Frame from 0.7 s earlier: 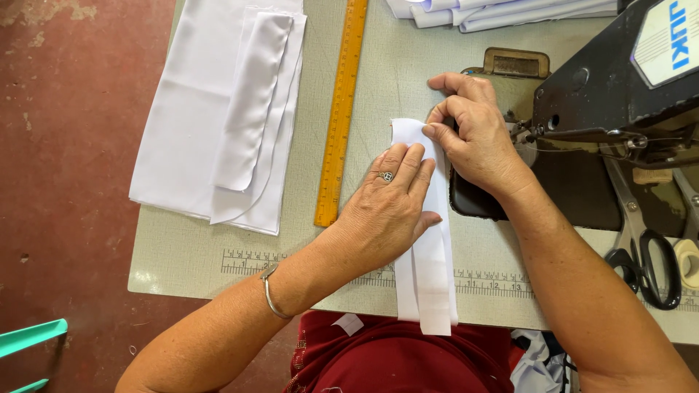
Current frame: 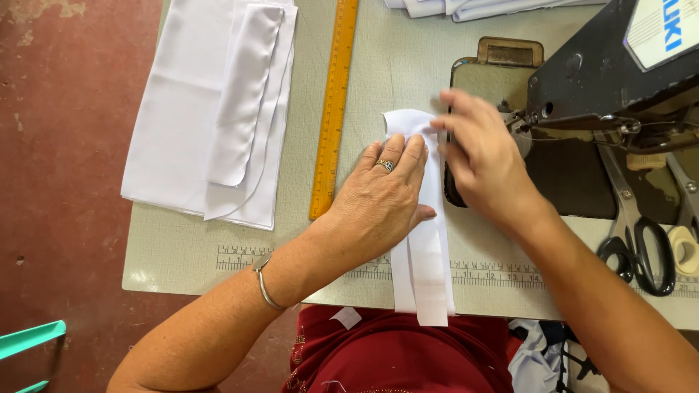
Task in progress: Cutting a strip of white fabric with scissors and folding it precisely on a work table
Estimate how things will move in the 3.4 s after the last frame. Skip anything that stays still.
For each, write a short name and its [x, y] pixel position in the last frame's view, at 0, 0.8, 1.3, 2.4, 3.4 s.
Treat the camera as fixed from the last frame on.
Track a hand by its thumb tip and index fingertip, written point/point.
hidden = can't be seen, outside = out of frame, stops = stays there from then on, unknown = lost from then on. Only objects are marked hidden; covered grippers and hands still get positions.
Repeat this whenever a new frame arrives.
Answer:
folded white fabric strip: [424, 224] [467, 236] [485, 241] stops
left hand: [433, 213]/[421, 146] [479, 233]/[477, 165] [487, 228]/[493, 168] [478, 209]/[491, 169] [486, 211]/[491, 168]
right hand: [443, 146]/[435, 126] [486, 272]/[490, 234] [501, 275]/[507, 240] [516, 303]/[503, 278] [509, 243]/[496, 220]

